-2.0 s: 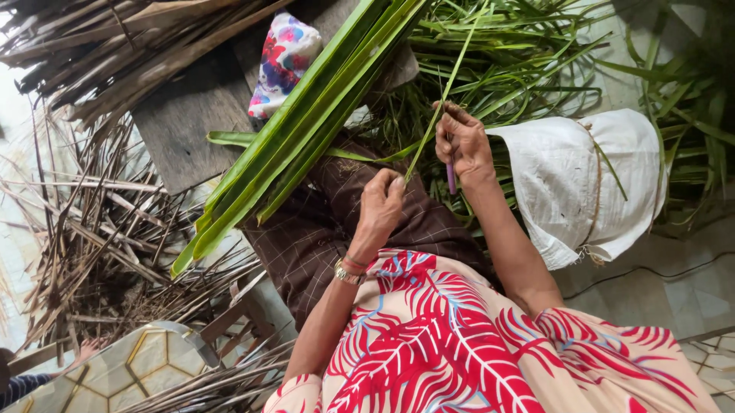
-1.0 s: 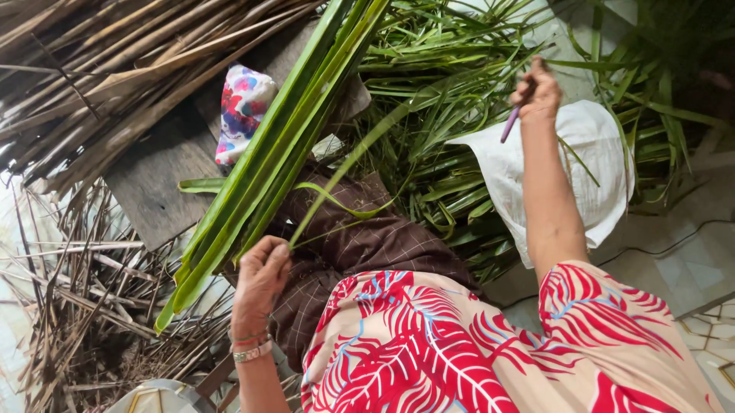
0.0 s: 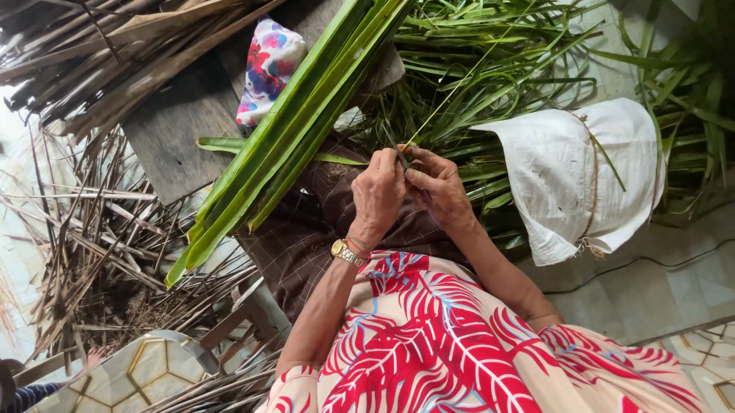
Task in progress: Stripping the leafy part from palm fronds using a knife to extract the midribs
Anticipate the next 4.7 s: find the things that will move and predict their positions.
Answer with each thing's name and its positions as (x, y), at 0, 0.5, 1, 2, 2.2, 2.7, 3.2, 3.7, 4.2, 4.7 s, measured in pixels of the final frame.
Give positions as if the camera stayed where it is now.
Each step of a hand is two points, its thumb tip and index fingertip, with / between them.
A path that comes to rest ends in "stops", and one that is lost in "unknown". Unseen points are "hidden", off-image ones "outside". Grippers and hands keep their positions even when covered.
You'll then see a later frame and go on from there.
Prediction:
purple-handled knife: (413, 178) (416, 186) (419, 182) (474, 101) (492, 100) (536, 101) (453, 147) (426, 165) (432, 167) (427, 196)
thin palm leaf midrib: (454, 92) (438, 85) (428, 86) (415, 139) (401, 150) (257, 74) (264, 68) (345, 187) (327, 217) (329, 234)
left hand: (398, 161)/(397, 159) (395, 163)/(394, 165) (392, 169)/(392, 170) (335, 226)/(338, 226) (310, 234)/(313, 235) (267, 222)/(269, 216) (351, 122)/(343, 118) (388, 150)/(383, 149) (395, 161)/(393, 163) (400, 165)/(398, 166)
right hand: (405, 170)/(404, 152) (402, 162)/(400, 148) (406, 147)/(405, 134) (474, 76)/(467, 71) (496, 69)/(488, 66) (537, 71)/(539, 76) (445, 135)/(442, 121) (420, 140)/(418, 131) (426, 132)/(423, 128) (412, 172)/(406, 164)

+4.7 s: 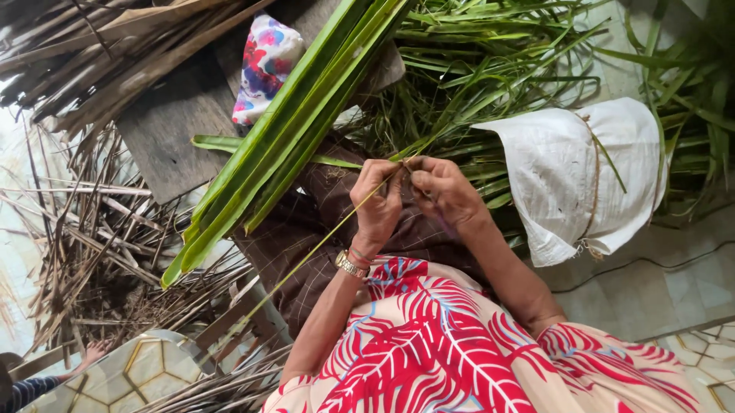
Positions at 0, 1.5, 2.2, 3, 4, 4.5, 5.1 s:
purple-handled knife: (427, 197) (440, 174) (404, 191) (453, 166) (402, 170) stops
thin palm leaf midrib: (327, 235) (335, 275) (278, 239) (209, 242) (223, 248) (245, 221) hidden
left hand: (400, 167)/(399, 168) (397, 199)/(402, 197) (386, 173)/(384, 176) (290, 193)/(292, 195) (199, 259)/(200, 254) (274, 248)/(285, 246) (144, 285)/(187, 257)
right hand: (412, 173)/(407, 164) (435, 154)/(427, 150) (398, 184)/(392, 170) (445, 152)/(439, 148) (403, 177)/(411, 173) stops

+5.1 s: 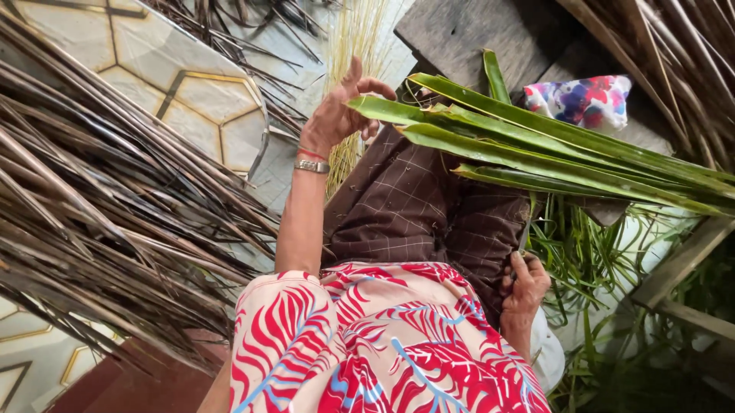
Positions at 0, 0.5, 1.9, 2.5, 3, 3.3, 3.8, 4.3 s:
purple-handled knife: (520, 247) (519, 242) (576, 257) (557, 255) (550, 255) (546, 248) (575, 252) (595, 270)
green palm leaflet with midrib: hidden hidden outside outside (721, 264) (693, 248) (676, 251) (649, 245)
left hand: (357, 68)/(394, 99) (389, 71)/(384, 51) (570, 180)/(556, 182) (570, 224)/(557, 220) (542, 225)/(549, 215) (533, 229)/(543, 219) (535, 226)/(543, 218) (541, 236)/(535, 226)
right hand: (515, 252)/(521, 256) (513, 249)/(518, 254) (563, 265)/(571, 258) (549, 263)/(556, 257) (546, 261)/(548, 257) (543, 252)/(543, 248) (573, 240)/(583, 238) (598, 241)/(600, 242)

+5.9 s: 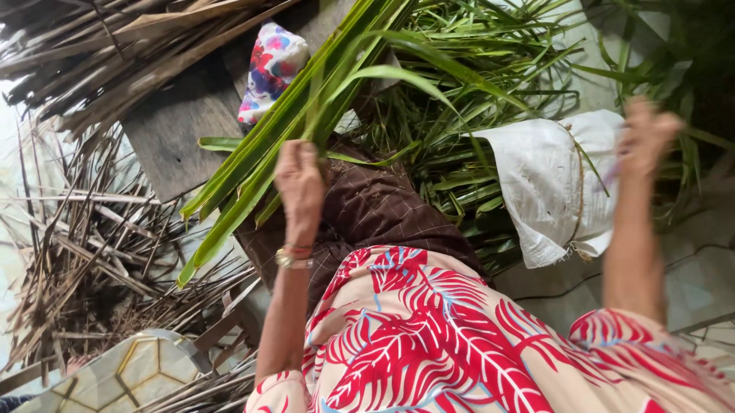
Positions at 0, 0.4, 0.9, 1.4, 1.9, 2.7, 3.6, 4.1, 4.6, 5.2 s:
purple-handled knife: (626, 155) (422, 154) (424, 158) (457, 99) (525, 43) (416, 183) (402, 176) (426, 169) (437, 161) (448, 140)
green palm leaflet with midrib: (319, 80) (419, 71) (437, 71) (307, 72) (404, 61) (420, 84) (443, 87) (446, 90) (444, 103) (446, 112)
left hand: (307, 146)/(315, 150) (388, 152)/(389, 150) (390, 154)/(391, 155) (379, 149)/(383, 152) (381, 149)/(386, 148) (396, 158)/(399, 159) (394, 177)/(397, 174) (388, 186)/(390, 184) (377, 201)/(378, 199) (367, 214)/(369, 214)
right hand: (636, 102)/(638, 127) (411, 135)/(406, 156) (407, 145)/(413, 150) (435, 87)/(444, 92) (496, 26)/(507, 20) (407, 171)/(402, 158) (403, 174)/(400, 163) (415, 149)/(415, 145) (426, 131)/(423, 127) (444, 114)/(439, 112)

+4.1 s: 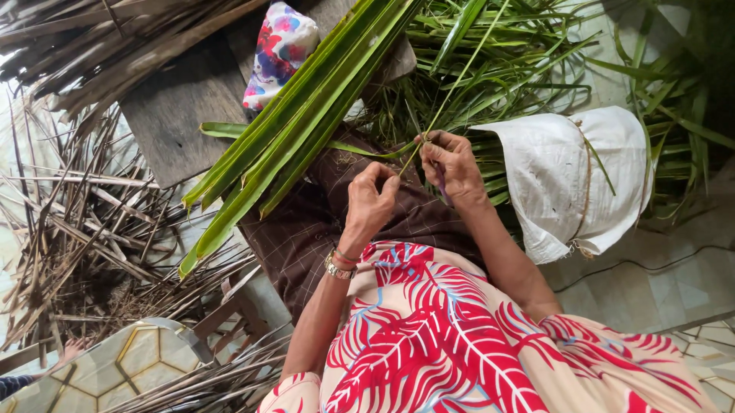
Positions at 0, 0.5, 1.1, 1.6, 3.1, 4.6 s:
purple-handled knife: (434, 163) (446, 156) (458, 133) (489, 112) (412, 160) (458, 129)
green palm leaflet with midrib: (459, 80) (457, 95) (458, 104) (460, 122) (459, 63) (474, 81)
left hand: (395, 179)/(396, 178) (383, 195)/(384, 193) (372, 208)/(374, 208) (337, 238)/(339, 240) (382, 154)/(383, 151) (398, 185)/(398, 184)
right hand: (423, 141)/(423, 137) (436, 124)/(433, 119) (455, 106)/(450, 103) (491, 85)/(486, 85) (408, 163)/(405, 139) (459, 110)/(452, 103)

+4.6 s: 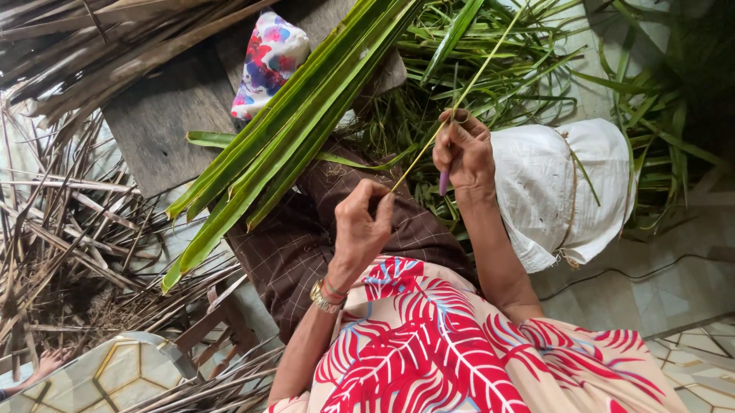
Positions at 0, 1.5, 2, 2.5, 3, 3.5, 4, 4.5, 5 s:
purple-handled knife: (449, 140) (457, 132) (494, 117) (517, 107) (470, 155) (382, 164) (423, 134) (386, 157) (372, 174)
green palm leaflet with midrib: (465, 94) (415, 154) (393, 164) (317, 183) (193, 109) (365, 40) (416, 92) (405, 104) (403, 107)
left hand: (390, 196)/(390, 196) (380, 195)/(385, 196) (313, 230)/(317, 231) (212, 255)/(217, 256) (223, 221)/(223, 214) (332, 175)/(338, 173) (330, 210)/(333, 208) (329, 210)/(334, 210) (344, 205)/(347, 205)
right hand: (450, 122)/(443, 114) (461, 107)/(455, 99) (507, 89)/(500, 84) (539, 61)/(530, 60) (461, 132)/(462, 134) (380, 179)/(371, 149) (410, 111)/(404, 96) (378, 154)/(371, 140) (368, 179)/(362, 168)

